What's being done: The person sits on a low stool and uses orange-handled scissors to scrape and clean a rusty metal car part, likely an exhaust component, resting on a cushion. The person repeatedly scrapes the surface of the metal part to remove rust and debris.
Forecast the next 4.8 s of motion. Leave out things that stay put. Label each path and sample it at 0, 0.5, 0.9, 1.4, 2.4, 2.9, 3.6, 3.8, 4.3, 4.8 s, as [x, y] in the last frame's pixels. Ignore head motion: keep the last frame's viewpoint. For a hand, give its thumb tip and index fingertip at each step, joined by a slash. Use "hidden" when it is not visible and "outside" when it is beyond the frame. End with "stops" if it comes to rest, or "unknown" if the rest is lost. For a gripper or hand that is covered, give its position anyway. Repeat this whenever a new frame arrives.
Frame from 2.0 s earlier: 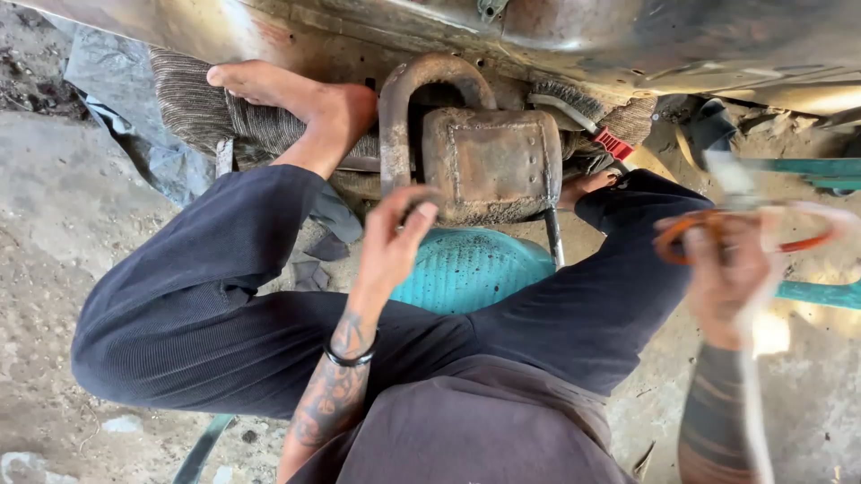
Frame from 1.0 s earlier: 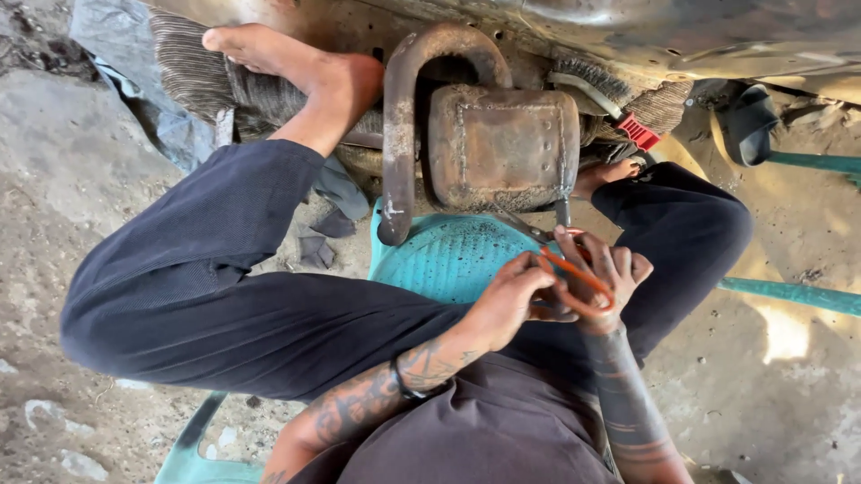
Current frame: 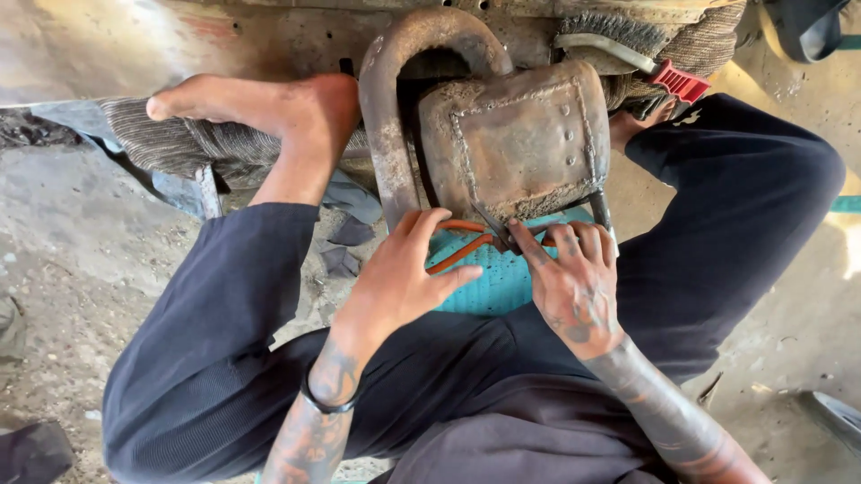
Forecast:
orange-handled scissors: [492, 238] [483, 233] [481, 233] [472, 233] [472, 240] [460, 250] [458, 252] [453, 237] [456, 226] [464, 245]
left hand: [480, 273]/[446, 217] [468, 240]/[441, 197] [467, 236]/[436, 205] [458, 248]/[428, 216] [468, 254]/[438, 229] [406, 203]/[395, 179] [403, 163]/[376, 142] stops
right hand: [536, 243]/[512, 219] [526, 258]/[501, 219] [522, 261]/[498, 224] [493, 263]/[487, 221] [480, 254]/[485, 212] [477, 260]/[480, 217] [480, 264]/[481, 222] [473, 248]/[476, 202] [475, 231]/[478, 185] [487, 258]/[486, 216]

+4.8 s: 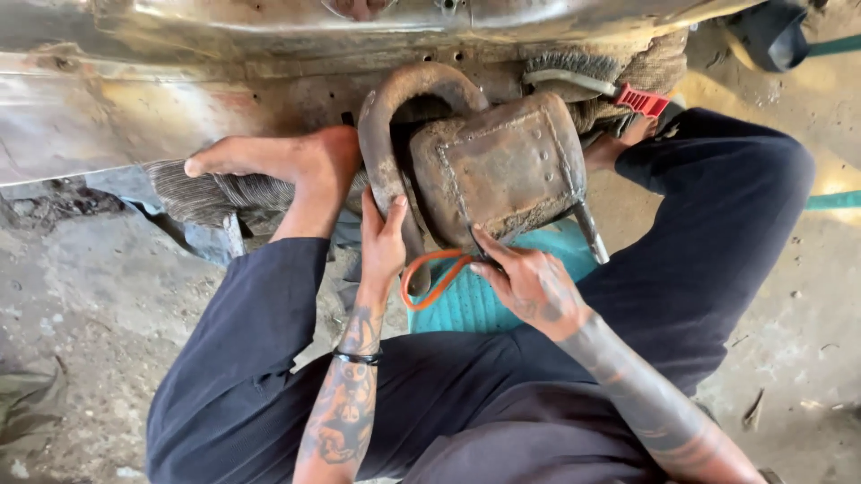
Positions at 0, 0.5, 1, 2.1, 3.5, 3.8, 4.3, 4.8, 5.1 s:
orange-handled scissors: [460, 259] [458, 256] [459, 244] [451, 240] stops
right hand: [481, 269]/[477, 232] [474, 263]/[472, 225] [482, 249]/[476, 213] [473, 243]/[467, 210] [465, 239]/[460, 200] [466, 241]/[461, 207] [466, 242]/[461, 203] stops

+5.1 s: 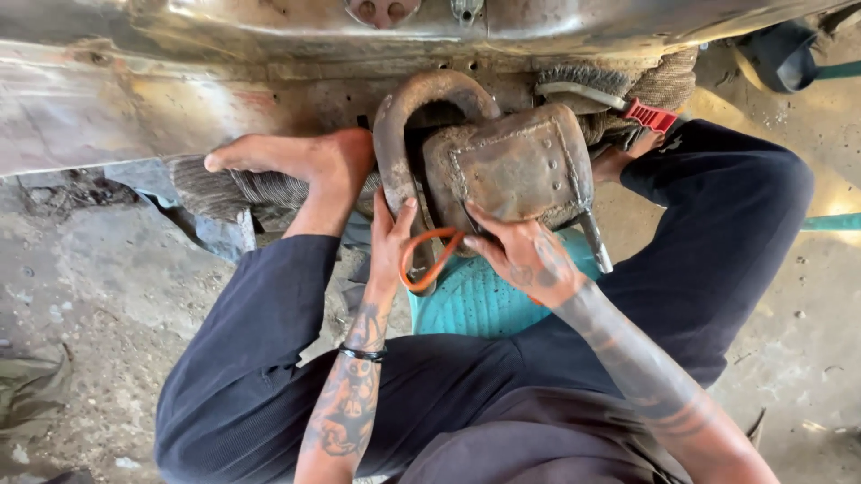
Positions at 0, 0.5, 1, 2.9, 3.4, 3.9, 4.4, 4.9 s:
orange-handled scissors: [456, 239] [454, 221] [451, 206] hidden hidden [463, 175] [470, 222] [464, 239]
rusty muffler with curved pipe: [488, 167] [489, 170] [464, 179] [464, 179] [464, 179] [464, 179] [464, 179] [508, 173]
left hand: [413, 201]/[393, 179] [413, 195]/[393, 177] [416, 263]/[394, 244] outside unknown
right hand: [474, 241]/[467, 203] [466, 222]/[462, 191] [467, 213]/[465, 186] unknown

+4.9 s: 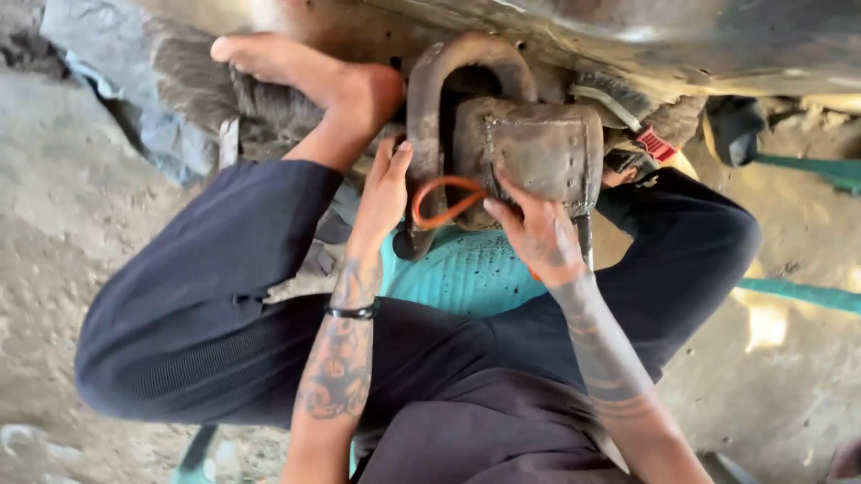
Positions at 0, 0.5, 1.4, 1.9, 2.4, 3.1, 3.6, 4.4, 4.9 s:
orange-handled scissors: [474, 196] [468, 180] [469, 154] [474, 159] [472, 160] [465, 190] [461, 176] [464, 160] [461, 166]
left hand: [405, 146]/[405, 131] [418, 140]/[410, 131] [406, 163]/[403, 139] [407, 168]/[408, 144] [409, 175]/[410, 146] [409, 157]/[408, 139] [407, 179]/[412, 134] [412, 141]/[396, 131] [407, 141]/[400, 128]
right hand: [489, 194]/[498, 162] [485, 184]/[491, 159] [486, 159]/[497, 136] [487, 159]/[492, 138] [487, 161]/[492, 139] [483, 191]/[486, 166] [475, 182]/[483, 151] [479, 163]/[486, 141] [479, 172]/[488, 140]

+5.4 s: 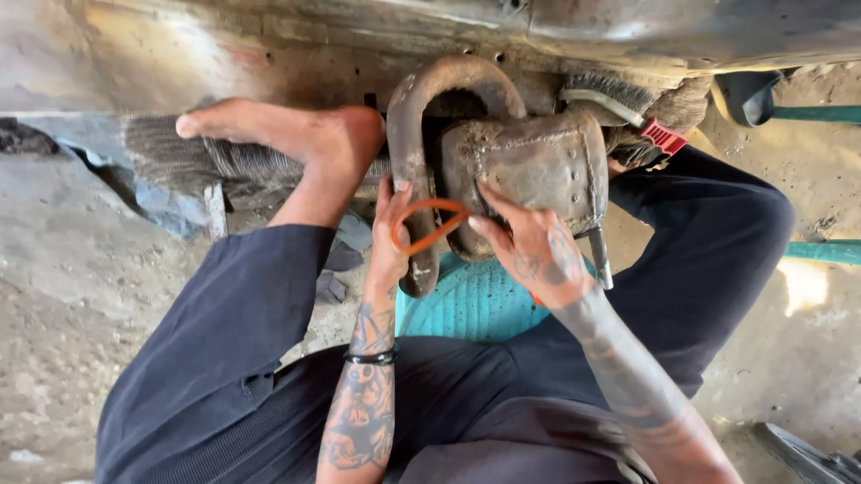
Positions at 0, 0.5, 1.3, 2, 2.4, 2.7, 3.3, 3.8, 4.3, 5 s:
orange-handled scissors: [459, 215] [456, 209] [457, 202] [460, 201] [453, 170] [466, 206] [451, 218] [460, 221] [449, 197] [455, 209]
left hand: [402, 215]/[386, 173] [395, 205]/[381, 171] [389, 185]/[381, 171] [385, 194]/[385, 180] [400, 183]/[409, 179] [401, 179]/[380, 169] [399, 181]/[381, 167] [396, 173]/[380, 160] [396, 176]/[383, 166] [403, 174]/[388, 166]
right hand: [473, 216]/[475, 182] [475, 217]/[480, 183] [476, 206]/[477, 180] [479, 202]/[486, 174] [468, 180]/[481, 147] [487, 211]/[488, 176] [469, 219]/[471, 177] [481, 224]/[480, 189] [468, 196]/[474, 152] [474, 213]/[481, 173]

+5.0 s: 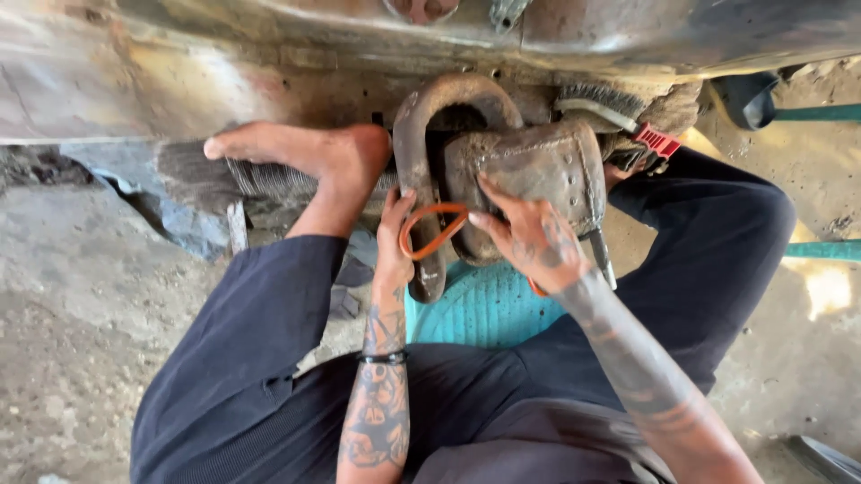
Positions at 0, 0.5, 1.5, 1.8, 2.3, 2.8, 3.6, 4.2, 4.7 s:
orange-handled scissors: [460, 216] [490, 227] [513, 298] [513, 285] [505, 253] [508, 243] [503, 249] [493, 229] [482, 191]
left hand: [411, 188]/[397, 182] [412, 197]/[403, 183] [481, 320]/[477, 287] [488, 295]/[485, 273] [478, 260]/[472, 238] [488, 254]/[480, 233] [481, 257]/[473, 238] [473, 235]/[463, 218] [460, 200]/[452, 182]
right hand: [477, 219]/[483, 182] [515, 250]/[507, 189] [549, 331]/[530, 289] [559, 331]/[526, 280] [537, 313]/[517, 257] [537, 307]/[522, 251] [532, 310]/[519, 253] [533, 290]/[509, 233] [520, 248]/[499, 192]

